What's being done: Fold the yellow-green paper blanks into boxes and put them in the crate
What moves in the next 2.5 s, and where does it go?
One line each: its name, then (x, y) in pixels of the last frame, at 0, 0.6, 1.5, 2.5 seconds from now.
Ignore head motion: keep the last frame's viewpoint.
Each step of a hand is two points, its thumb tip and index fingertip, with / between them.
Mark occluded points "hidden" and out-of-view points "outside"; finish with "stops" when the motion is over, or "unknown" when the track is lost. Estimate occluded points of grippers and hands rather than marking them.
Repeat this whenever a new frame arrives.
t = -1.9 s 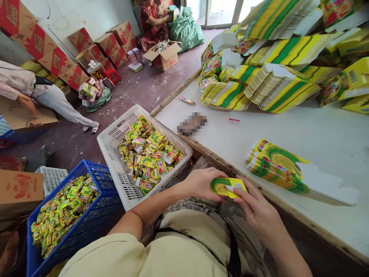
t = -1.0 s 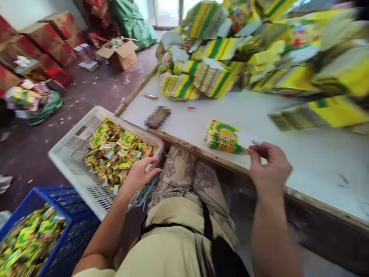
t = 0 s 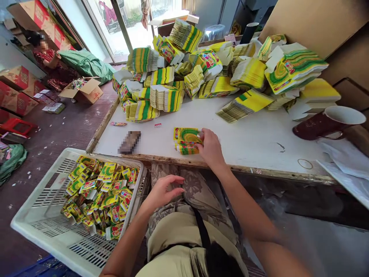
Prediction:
yellow-green paper box blank: (189, 135) (155, 164) (174, 168) (169, 171)
left hand: (185, 190)/(185, 179) (143, 160)/(155, 157) (178, 179)/(167, 159) (170, 179)/(164, 165)
right hand: (197, 143)/(197, 133) (162, 180)/(163, 168) (174, 163)/(171, 153) (175, 172)/(171, 169)

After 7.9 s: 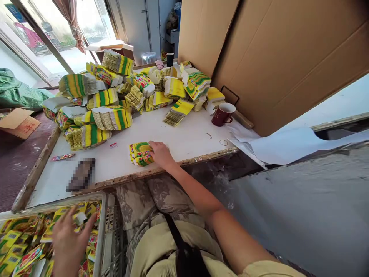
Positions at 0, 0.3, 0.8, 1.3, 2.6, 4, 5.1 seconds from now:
yellow-green paper box blank: (142, 149) (142, 149) (130, 159) (110, 187) (127, 191) hidden hidden
yellow-green paper box blank: hidden hidden (151, 148) (151, 148) (151, 148) (151, 148) (106, 198)
left hand: (93, 215)/(76, 205) (130, 199)/(126, 188) (130, 189)/(128, 176) (108, 190)/(118, 182) (137, 198)/(127, 187) (78, 233)/(59, 224) (86, 200)/(110, 183)
right hand: (150, 151)/(148, 144) (150, 153)/(147, 145) (139, 167)/(139, 155) (123, 195)/(125, 186) (124, 203)/(120, 189) (149, 155)/(147, 147) (117, 218)/(120, 196)

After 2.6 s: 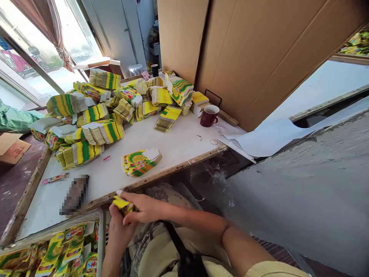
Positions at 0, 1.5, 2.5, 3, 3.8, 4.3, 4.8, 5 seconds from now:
yellow-green paper box blank: (140, 158) (140, 158) (92, 216) (105, 202) (108, 201) (110, 218) (115, 211) (120, 207)
left hand: (135, 211)/(123, 200) (74, 260)/(53, 253) (79, 221)/(104, 199) (103, 208)/(105, 192) (108, 206)/(109, 205) (120, 231)/(105, 202) (131, 214)/(120, 202) (134, 211)/(115, 197)
right hand: (121, 219)/(115, 204) (143, 164)/(140, 156) (114, 235)/(115, 211) (117, 216)/(120, 202) (125, 200)/(127, 204) (132, 206)/(128, 205) (125, 213)/(117, 202) (124, 196)/(123, 186)

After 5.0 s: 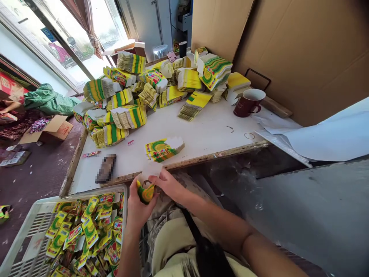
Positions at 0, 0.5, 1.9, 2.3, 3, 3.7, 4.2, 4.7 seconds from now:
yellow-green paper box blank: (163, 146) (163, 146) (163, 146) (163, 146) (163, 146) (163, 146) (160, 147) (128, 194)
left hand: (154, 192)/(138, 177) (152, 193)/(143, 179) (158, 195)/(148, 182) (159, 199)/(148, 180) (156, 199)/(148, 184) (102, 223)/(79, 217) (157, 196)/(152, 182) (117, 191)/(127, 187)
right hand: (147, 177)/(145, 168) (146, 185)/(147, 184) (146, 183)/(147, 178) (150, 195)/(141, 182) (157, 193)/(153, 188) (167, 151)/(164, 146) (166, 153)/(164, 145) (144, 202)/(143, 189)

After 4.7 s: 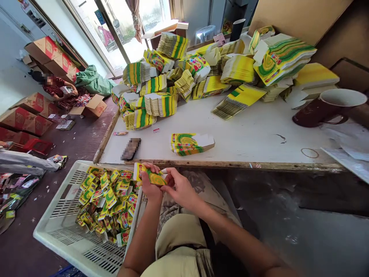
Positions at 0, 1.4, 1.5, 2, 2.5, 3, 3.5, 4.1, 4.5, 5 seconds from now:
yellow-green paper box blank: (150, 175) (172, 175) (177, 180) (169, 179) (172, 176) (122, 181) hidden hidden hidden hidden
yellow-green paper box blank: (191, 141) (191, 141) (191, 141) (191, 141) (191, 141) (191, 141) (167, 151) (157, 176) (163, 178) (173, 190)
left hand: (142, 170)/(150, 169) (176, 186)/(170, 166) (178, 188)/(172, 165) (174, 185)/(166, 168) (172, 187)/(171, 170) (130, 183)/(118, 174) (167, 177)/(162, 159) (156, 172)/(159, 165) (166, 191)/(157, 157) (178, 189)/(173, 171)

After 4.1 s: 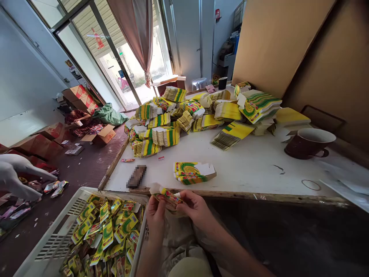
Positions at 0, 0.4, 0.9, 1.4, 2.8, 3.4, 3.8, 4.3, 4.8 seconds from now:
yellow-green paper box blank: (167, 196) (173, 198) (181, 210) (177, 201) hidden hidden hidden hidden hidden
yellow-green paper box blank: (193, 168) (193, 168) (193, 168) (193, 168) (171, 189) (167, 197) (160, 202) (166, 200) (175, 207)
left hand: (163, 200)/(165, 193) (173, 220)/(164, 185) (185, 221)/(179, 200) (177, 213)/(171, 196) (171, 211)/(166, 191) (163, 199)/(163, 196) (170, 205)/(157, 187) (160, 200)/(164, 195) (181, 217)/(173, 196)
right hand: (175, 206)/(175, 203) (181, 202)/(175, 206) (177, 205)/(168, 197) (182, 206)/(170, 194) (178, 196)/(181, 183) (173, 205)/(172, 204) (173, 207)/(165, 202) (179, 201)/(176, 200) (181, 208)/(179, 195)

